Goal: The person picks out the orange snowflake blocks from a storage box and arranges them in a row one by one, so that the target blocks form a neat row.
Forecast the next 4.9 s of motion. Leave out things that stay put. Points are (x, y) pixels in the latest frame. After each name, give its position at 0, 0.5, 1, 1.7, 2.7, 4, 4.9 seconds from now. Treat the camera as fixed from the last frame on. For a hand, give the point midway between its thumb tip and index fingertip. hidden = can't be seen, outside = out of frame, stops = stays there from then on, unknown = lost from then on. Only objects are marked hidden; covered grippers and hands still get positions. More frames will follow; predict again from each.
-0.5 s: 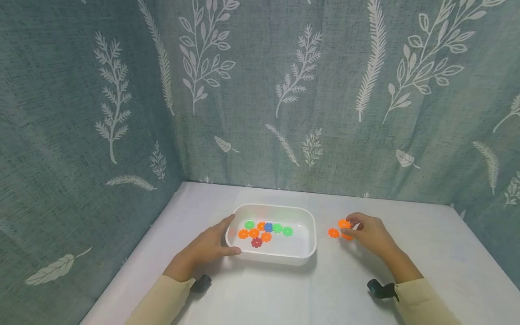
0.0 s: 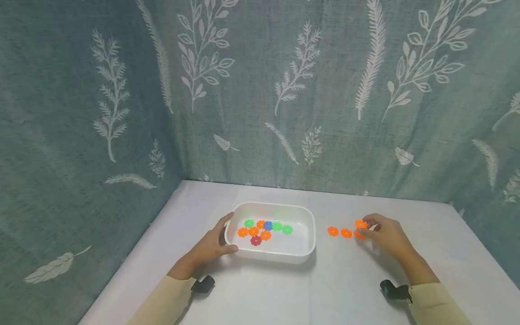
orange snowflake block: (361, 225) (370, 225) (372, 230) stops
right hand: (352, 225) (360, 227) (364, 232) (365, 234) (364, 233) (303, 214) (274, 220)

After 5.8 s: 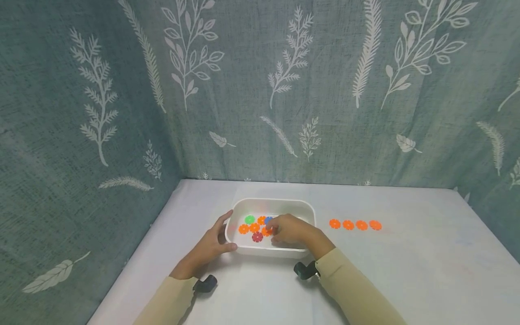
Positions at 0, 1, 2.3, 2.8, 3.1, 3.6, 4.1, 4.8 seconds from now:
orange snowflake block: (266, 231) (271, 238) (271, 234) (273, 234) (273, 232) (281, 223) (297, 214) (325, 214)
right hand: (263, 237) (268, 240) (267, 233) (267, 230) (265, 230) (275, 221) (290, 212) (317, 212)

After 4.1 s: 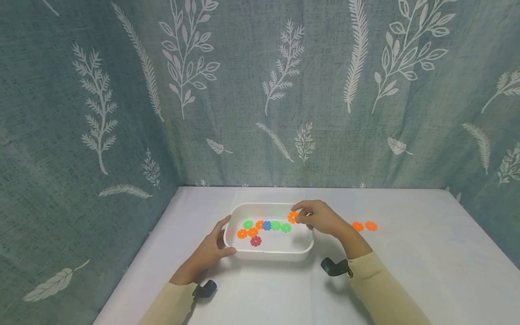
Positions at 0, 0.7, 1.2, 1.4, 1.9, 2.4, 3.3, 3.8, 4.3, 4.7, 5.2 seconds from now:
orange snowflake block: (293, 217) (320, 216) (340, 220) (347, 221) (365, 223) (377, 224) (384, 224) stops
right hand: (287, 215) (313, 215) (333, 218) (339, 219) (359, 222) (369, 223) (378, 223) stops

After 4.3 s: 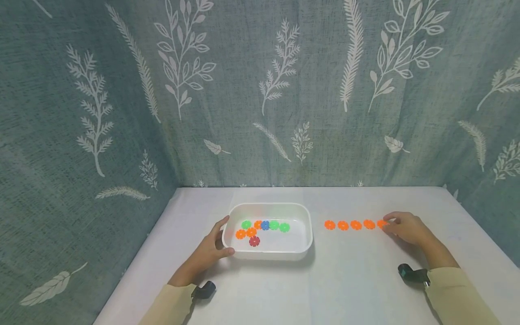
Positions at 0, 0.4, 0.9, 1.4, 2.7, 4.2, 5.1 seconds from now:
right hand: (376, 224) (376, 226) (376, 225) (367, 221) (317, 206) (260, 215) (248, 233)

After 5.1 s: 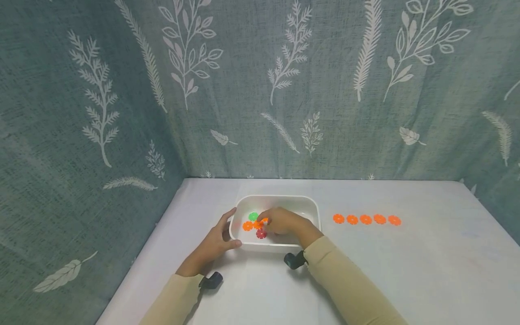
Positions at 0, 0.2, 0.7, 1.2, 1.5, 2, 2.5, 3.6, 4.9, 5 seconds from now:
orange snowflake block: (258, 225) (258, 225) (266, 228) (267, 227) (268, 226) (269, 227) (269, 225) (289, 208) (320, 204) (323, 205)
right hand: (255, 226) (255, 228) (263, 228) (262, 227) (263, 226) (263, 225) (263, 221) (284, 204) (315, 200) (317, 201)

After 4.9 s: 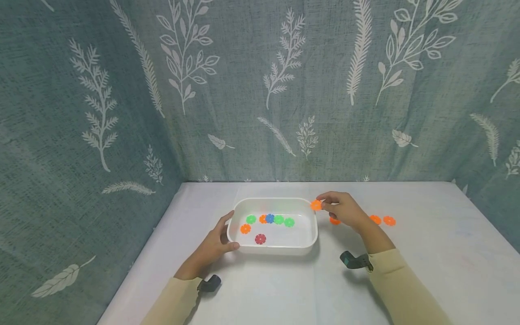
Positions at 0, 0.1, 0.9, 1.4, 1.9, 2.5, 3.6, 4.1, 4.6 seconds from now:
orange snowflake block: (316, 205) (319, 206) (339, 207) (354, 209) (373, 212) (393, 214) (406, 219) stops
right hand: (311, 202) (314, 202) (334, 205) (349, 207) (368, 209) (387, 211) (401, 218) (401, 216) (369, 199)

